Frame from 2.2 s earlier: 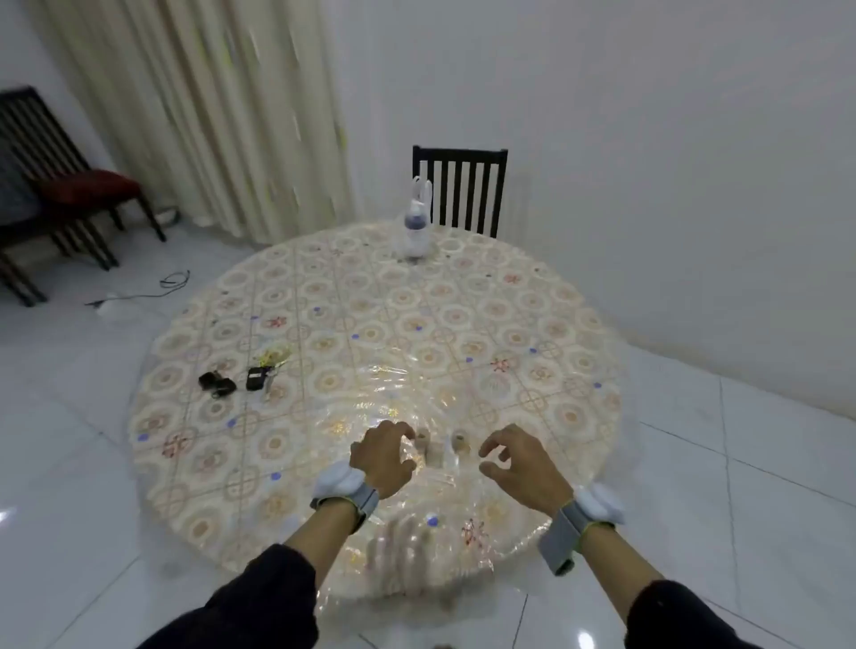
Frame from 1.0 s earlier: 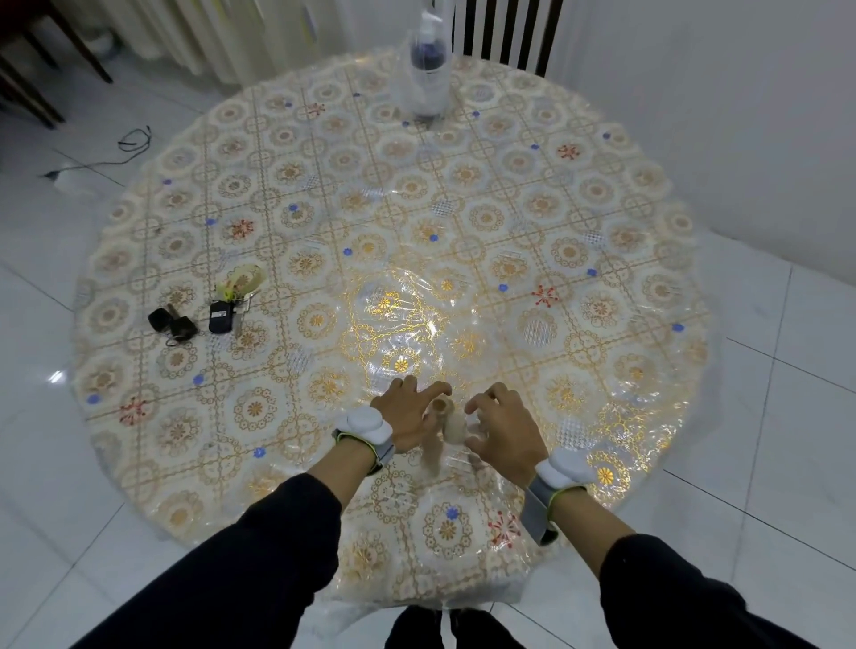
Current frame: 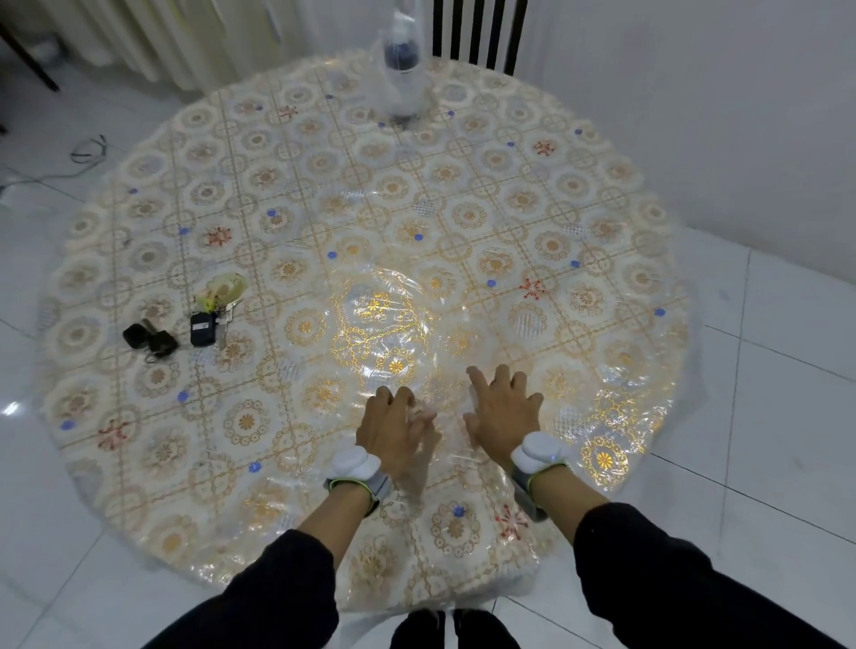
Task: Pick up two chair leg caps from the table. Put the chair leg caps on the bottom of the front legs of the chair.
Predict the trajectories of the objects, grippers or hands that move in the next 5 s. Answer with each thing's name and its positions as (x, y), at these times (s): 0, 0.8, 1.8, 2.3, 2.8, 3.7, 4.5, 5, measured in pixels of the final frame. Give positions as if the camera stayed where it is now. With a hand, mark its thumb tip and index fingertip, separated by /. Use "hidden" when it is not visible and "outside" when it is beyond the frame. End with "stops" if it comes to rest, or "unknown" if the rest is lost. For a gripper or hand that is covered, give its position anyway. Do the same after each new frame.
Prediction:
translucent chair leg cap: (417, 412) (521, 464) outside outside outside outside outside outside
translucent chair leg cap: hidden (577, 500) outside outside outside outside outside outside
left hand: (430, 409)/(410, 407) (536, 473)/(518, 457) outside outside outside outside outside outside
right hand: (470, 414)/(478, 377) (567, 492)/(565, 484) outside outside outside outside outside outside

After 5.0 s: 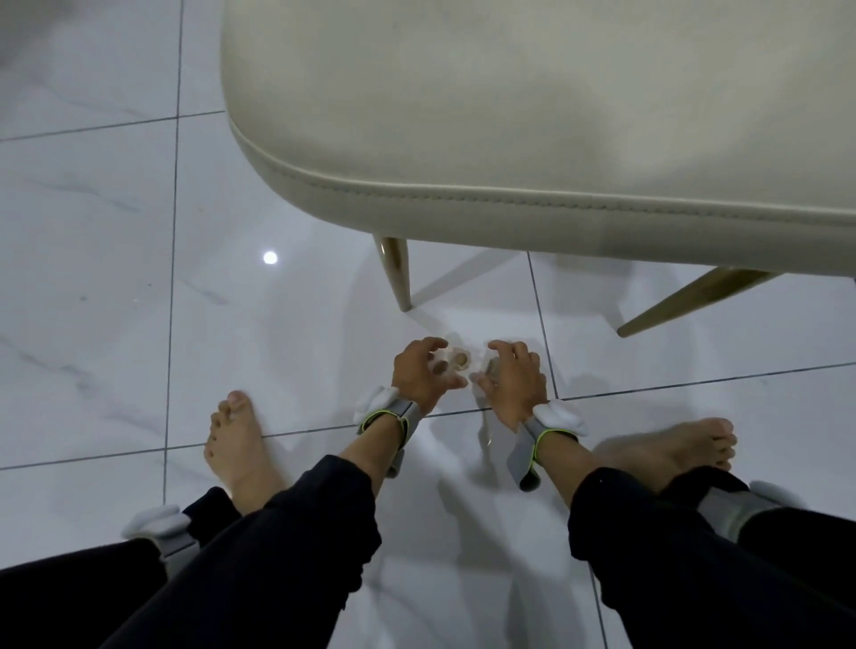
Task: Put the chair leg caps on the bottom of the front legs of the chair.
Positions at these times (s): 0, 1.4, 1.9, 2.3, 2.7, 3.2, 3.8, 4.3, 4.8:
cream and orange chair: (548, 134) (606, 63) outside outside outside outside outside outside (562, 66)
translucent chair leg cap: (443, 361) (434, 370) (418, 336) (407, 306) (409, 303) (405, 295) (405, 288) (379, 290) (379, 290)
translucent chair leg cap: (484, 367) (516, 392) stops
left hand: (465, 382)/(446, 348) (387, 227)/(401, 253) outside/(394, 91) outside/(406, 32) outside/(405, 25) outside/(423, 38) outside/(417, 41) (343, 94)/(382, 164) (334, 164)/(365, 206)
right hand: (477, 373)/(489, 344) (424, 387)/(430, 364) (397, 355)/(410, 334) (390, 323)/(404, 300) (388, 317)/(403, 292) (392, 309)/(401, 288) (405, 312)/(401, 280) (465, 383)/(463, 349) (461, 347)/(461, 357)

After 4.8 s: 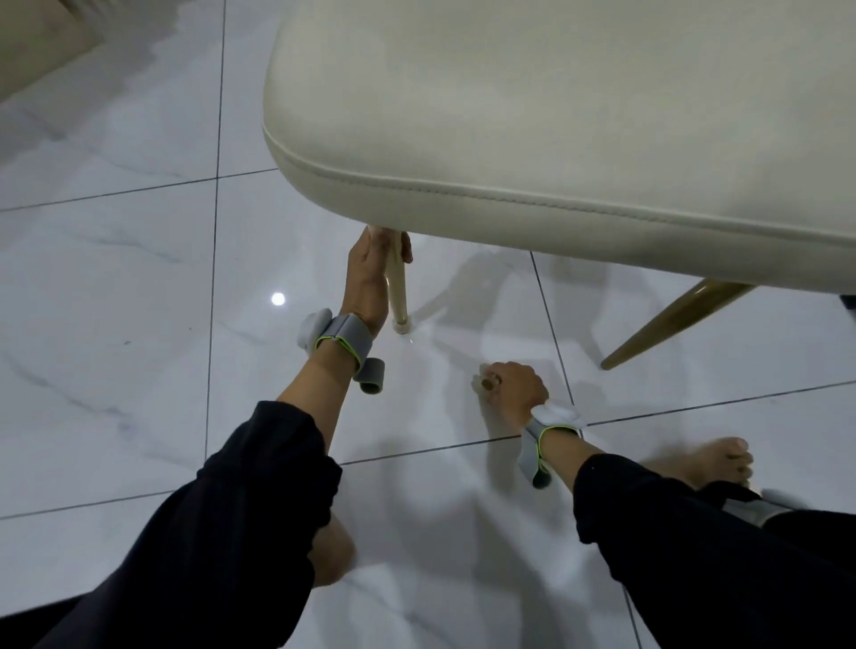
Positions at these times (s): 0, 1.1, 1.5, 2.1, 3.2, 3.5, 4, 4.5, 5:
cream and orange chair: (568, 134) (587, 80) (576, 85) outside outside outside outside (566, 37) outside
translucent chair leg cap: (484, 383) (620, 401) (607, 399) (635, 356) (637, 324) (630, 333) (610, 364) stops
left hand: (388, 222)/(410, 254) (764, 286)/(755, 274) (789, 258)/(738, 301) outside outside outside/(816, 145) (799, 196)/(760, 257) (711, 267)/(716, 266) (560, 268)/(549, 240)
right hand: (488, 377)/(488, 386) (610, 399)/(620, 394) (601, 398)/(610, 395) (632, 361)/(624, 354) (631, 336)/(635, 315) (631, 345)/(628, 327) (650, 329)/(643, 318) (648, 331)/(643, 329) (835, 297)/(824, 270)

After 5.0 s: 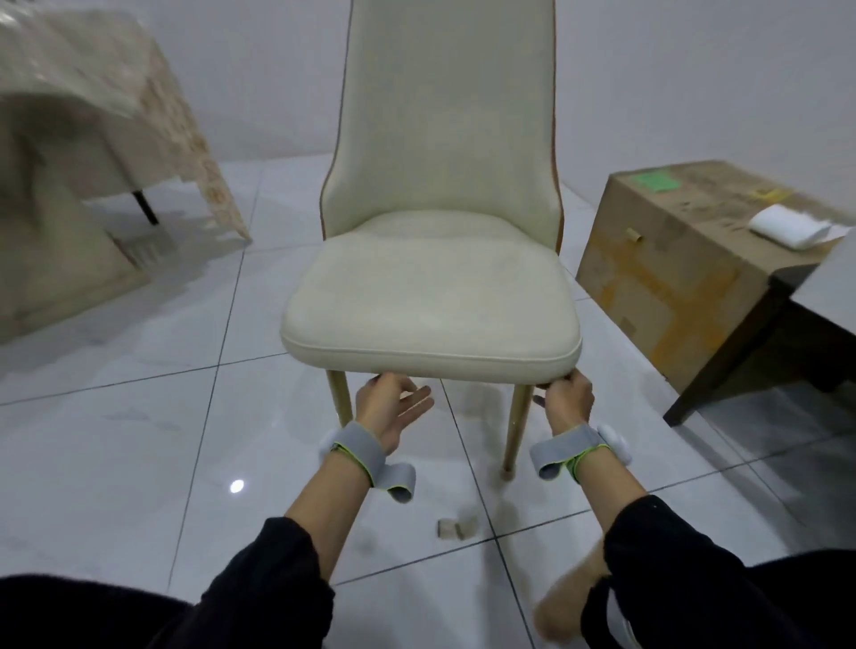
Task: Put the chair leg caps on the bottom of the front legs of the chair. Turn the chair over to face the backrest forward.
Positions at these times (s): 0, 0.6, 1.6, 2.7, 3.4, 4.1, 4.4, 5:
cream and orange chair: (439, 241) (433, 207) (451, 211) (440, 200) (400, 189) (434, 148) (467, 117) (474, 124)
left hand: (414, 384)/(411, 372) (353, 315)/(340, 332) (344, 387)/(365, 299) (338, 350)/(372, 288) (538, 85)/(475, 69) (458, 120)/(433, 96) (383, 105)/(349, 57) (414, 29)/(317, 14)
right hand: (556, 390)/(540, 377) (504, 338)/(488, 363) (428, 316)/(435, 330) (486, 210)/(538, 197) outside outside outside outside

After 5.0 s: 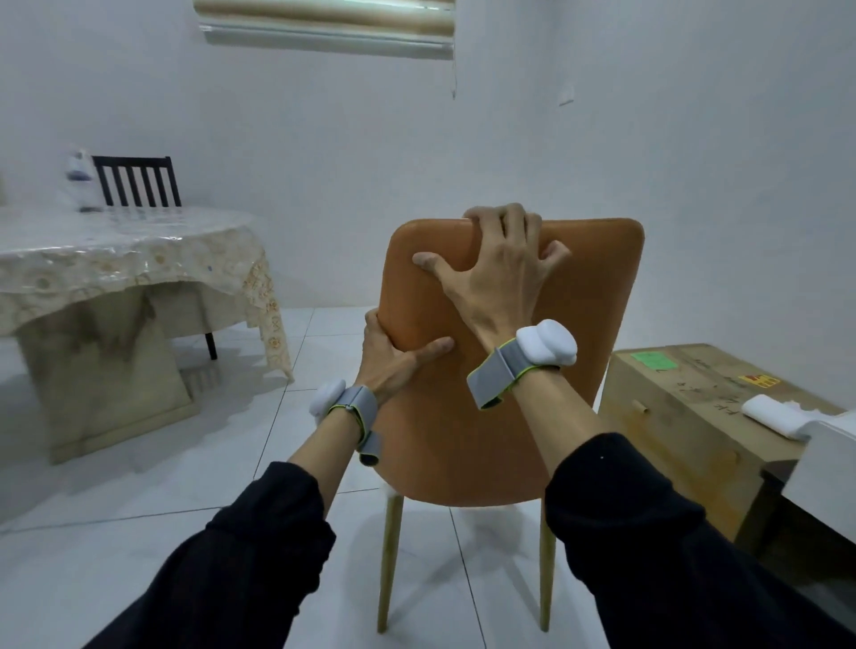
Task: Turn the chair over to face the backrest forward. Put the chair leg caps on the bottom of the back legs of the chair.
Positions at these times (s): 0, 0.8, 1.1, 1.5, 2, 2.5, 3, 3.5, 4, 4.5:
cream and orange chair: (488, 388) (479, 421) (470, 466) (463, 468) (463, 439) (455, 412) (457, 414) (454, 428) (459, 459) (455, 463)
translucent chair leg cap: outside outside outside outside outside (387, 629) (381, 611) (364, 610) stops
left hand: (455, 337)/(397, 307) (395, 521)/(384, 523) (390, 535)/(393, 554) (393, 535)/(395, 560) (398, 515)/(401, 548) (397, 477)/(400, 512) (396, 473)/(399, 508) (386, 491)/(391, 523) (370, 516)/(375, 546) (363, 531)/(373, 558)
right hand: (418, 245)/(467, 215) (426, 586)/(408, 566) outside outside outside (383, 621)/(383, 624) (378, 621)/(378, 605) (389, 633)/(389, 605) outside outside

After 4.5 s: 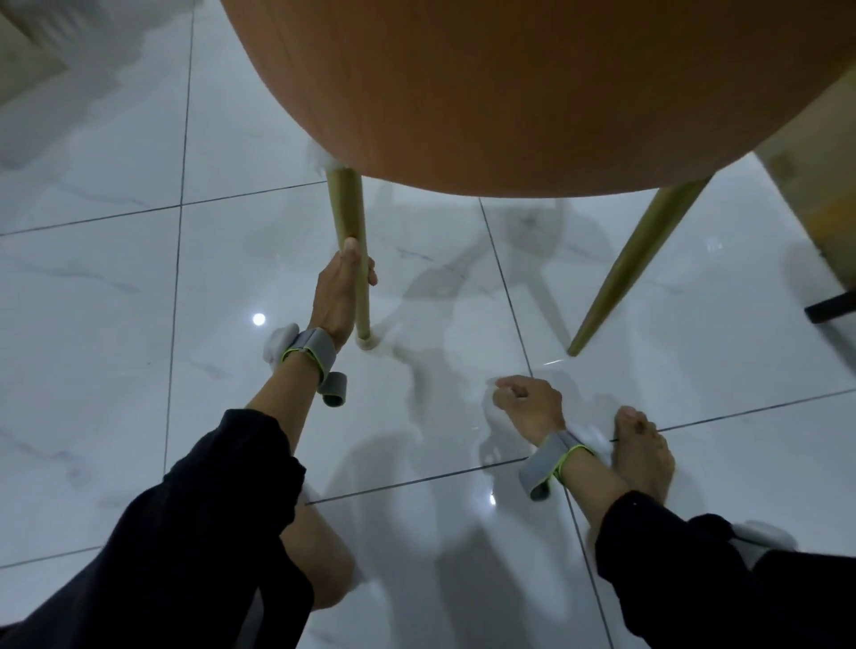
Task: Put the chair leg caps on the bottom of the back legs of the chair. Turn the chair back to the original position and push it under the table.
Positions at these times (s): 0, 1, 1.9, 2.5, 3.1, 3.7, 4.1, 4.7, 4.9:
cream and orange chair: (522, 100) (502, 78) outside outside (494, 21) outside outside outside outside
translucent chair leg cap: (499, 392) (615, 403) (636, 343) (638, 330) (699, 366) stops
left hand: (351, 238)/(377, 273) (671, 205)/(650, 207) (697, 97)/(673, 125) (694, 101)/(670, 125) (668, 194)/(648, 196) (648, 242)/(615, 277) unknown
right hand: (498, 394)/(497, 390) (593, 399)/(592, 393) (591, 350)/(587, 345) (581, 346)/(575, 334) (596, 307)/(598, 288) (687, 193)/(802, 119) unknown

